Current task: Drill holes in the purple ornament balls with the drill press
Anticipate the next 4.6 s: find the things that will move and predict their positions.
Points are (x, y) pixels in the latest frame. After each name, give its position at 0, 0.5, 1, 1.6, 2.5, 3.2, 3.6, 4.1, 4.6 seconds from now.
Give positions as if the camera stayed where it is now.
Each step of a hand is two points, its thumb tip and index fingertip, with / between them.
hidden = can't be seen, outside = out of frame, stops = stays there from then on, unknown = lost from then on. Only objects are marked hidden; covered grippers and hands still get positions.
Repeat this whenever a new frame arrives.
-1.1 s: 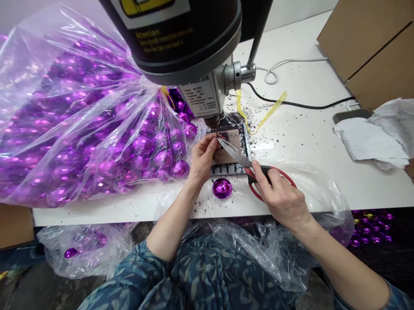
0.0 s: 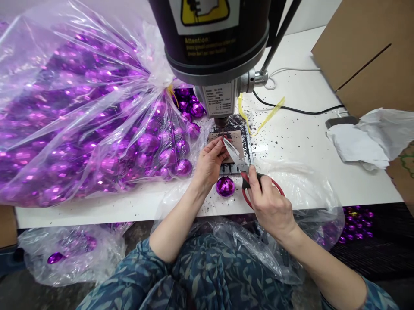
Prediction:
red and black scissors: (245, 171) (252, 170) (249, 168) (247, 169) (248, 167) (250, 166) (248, 167) (254, 167) (252, 166)
right hand: (253, 184)/(252, 164) (259, 182)/(259, 165) (253, 179)/(254, 163) (249, 177)/(253, 164) (260, 183)/(253, 160) (267, 183)/(254, 158) (262, 180)/(256, 163) (259, 180)/(260, 163) (259, 176)/(260, 159)

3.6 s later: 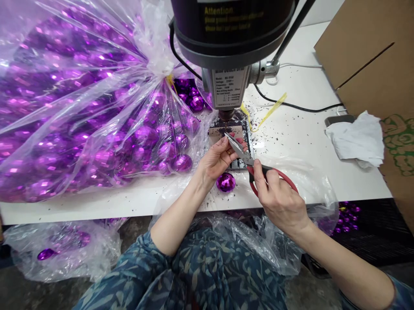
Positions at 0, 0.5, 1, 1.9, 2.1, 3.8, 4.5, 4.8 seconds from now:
red and black scissors: (251, 163) (256, 163) (255, 161) (254, 161) (254, 161) (273, 164) (312, 159) (340, 151)
left hand: (230, 136)/(233, 136) (227, 133)/(224, 128) stops
right hand: (264, 176)/(260, 158) (260, 175)/(263, 158) (261, 172)/(263, 155) (259, 173)/(260, 156) (260, 173)/(261, 156) (279, 177)/(279, 160) (310, 172)/(317, 157) (327, 163)/(342, 150)

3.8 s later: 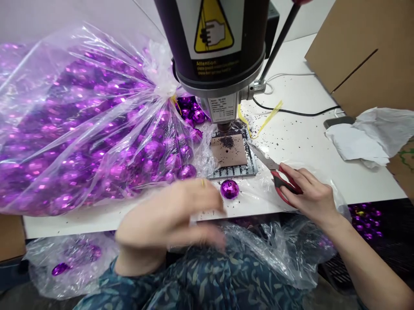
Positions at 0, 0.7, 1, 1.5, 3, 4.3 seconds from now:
red and black scissors: (274, 170) (313, 162) (341, 153) (338, 147) (326, 152) (311, 142)
right hand: (281, 182)/(280, 165) (312, 175)/(317, 160) (329, 165)/(343, 152) (331, 162)/(342, 146) (321, 168)/(331, 153) (306, 152)/(313, 141)

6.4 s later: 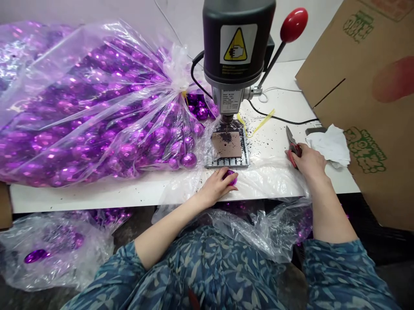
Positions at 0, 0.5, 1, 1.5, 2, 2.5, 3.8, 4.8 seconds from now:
purple ornament ball: (230, 178) (217, 168) (218, 174) (234, 211) hidden hidden hidden hidden
purple ornament ball: hidden hidden hidden hidden hidden hidden (201, 131) (205, 147)
open clear plastic bag: (249, 226) (249, 226) (249, 226) (249, 226) (233, 218) (206, 229) (228, 223) (228, 223)
left hand: (236, 185)/(236, 178) (209, 155)/(216, 162) (212, 165)/(212, 167) (234, 205)/(230, 204) (203, 234)/(204, 231) (177, 244)/(183, 231) (206, 134)/(203, 122) (200, 142)/(207, 140)

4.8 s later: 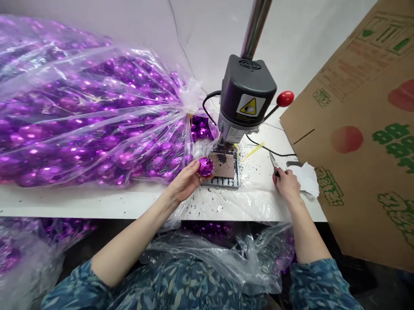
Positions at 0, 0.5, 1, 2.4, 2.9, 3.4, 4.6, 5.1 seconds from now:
purple ornament ball: (205, 166) (203, 168) (205, 169) (131, 151) (163, 156) (209, 157) (222, 162) (222, 161)
drill press lever with red knob: (277, 106) (277, 106) (277, 106) (277, 106) (277, 106) (277, 106) (280, 101) (267, 120)
large tied bag of purple ornaments: (91, 116) (91, 116) (91, 116) (89, 113) (105, 116) stops
left hand: (202, 161)/(207, 159) (197, 161)/(203, 158) (205, 168)/(206, 159) (137, 155)/(125, 143) (163, 159)/(156, 148) (206, 150)/(207, 152) (225, 169)/(222, 156) (226, 167)/(222, 155)

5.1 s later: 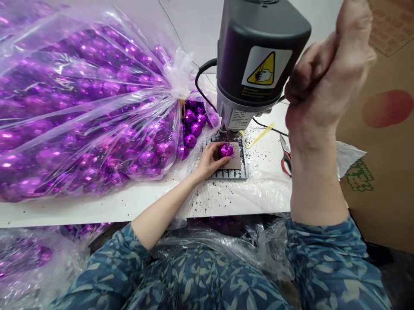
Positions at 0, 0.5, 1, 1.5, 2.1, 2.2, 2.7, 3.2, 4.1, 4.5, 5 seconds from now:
purple ornament ball: (226, 151) (226, 151) (226, 151) (227, 151) (226, 151) (226, 151) (218, 168) hidden hidden hidden hidden
purple ornament ball: hidden hidden hidden hidden hidden hidden hidden hidden (210, 142) (218, 144) (225, 150)
drill press lever with red knob: (287, 93) (281, 104) (275, 114) (273, 117) (272, 120) (270, 121) (283, 103) (281, 101) (283, 104) stops
left hand: (231, 158)/(226, 145) (231, 158)/(226, 145) (231, 158)/(226, 145) (231, 158)/(226, 145) (231, 158)/(226, 145) (231, 158)/(226, 145) (225, 179)/(222, 167) (206, 178)/(214, 174) (205, 136)/(206, 132) (220, 146)/(215, 136) (227, 158)/(225, 142)

